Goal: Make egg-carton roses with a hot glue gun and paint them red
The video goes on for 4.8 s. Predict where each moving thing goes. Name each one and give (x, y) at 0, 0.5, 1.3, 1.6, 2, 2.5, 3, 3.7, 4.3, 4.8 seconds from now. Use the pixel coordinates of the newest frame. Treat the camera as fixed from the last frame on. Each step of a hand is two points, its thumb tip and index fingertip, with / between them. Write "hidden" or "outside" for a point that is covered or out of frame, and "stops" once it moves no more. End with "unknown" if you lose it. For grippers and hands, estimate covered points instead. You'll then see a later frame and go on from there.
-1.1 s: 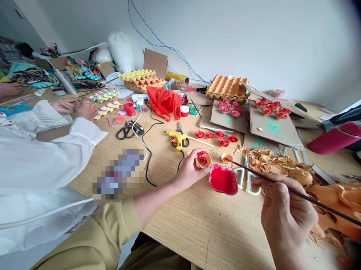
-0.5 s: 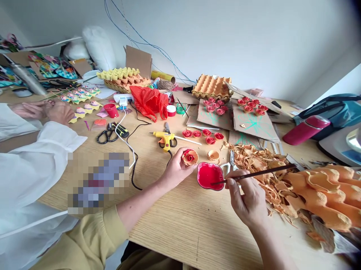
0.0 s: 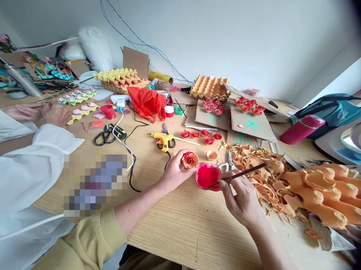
partly red egg-carton rose: (190, 160) (193, 165) (194, 167) (194, 166) (194, 166) (195, 167) (196, 166) (184, 155) (191, 159) (201, 173)
long dark paintbrush: (238, 175) (270, 207) (242, 215) (245, 214) (235, 215) (264, 213) (266, 210) (242, 172) (276, 184) (281, 192)
left hand: (200, 168)/(193, 155) (201, 173)/(199, 160) (202, 176)/(199, 162) (202, 174)/(199, 161) (202, 175)/(200, 162) (202, 177)/(200, 163) (200, 176)/(199, 163) (194, 162)/(188, 152) (197, 168)/(193, 157) (204, 181)/(207, 167)
right hand: (221, 182)/(220, 187) (235, 191)/(231, 185) (222, 197)/(214, 193) (221, 192)/(216, 188) (217, 196)/(210, 193) (228, 190)/(225, 185) (227, 187)/(225, 183) (222, 178)/(224, 185) (235, 178)/(233, 181) (239, 180)/(232, 178)

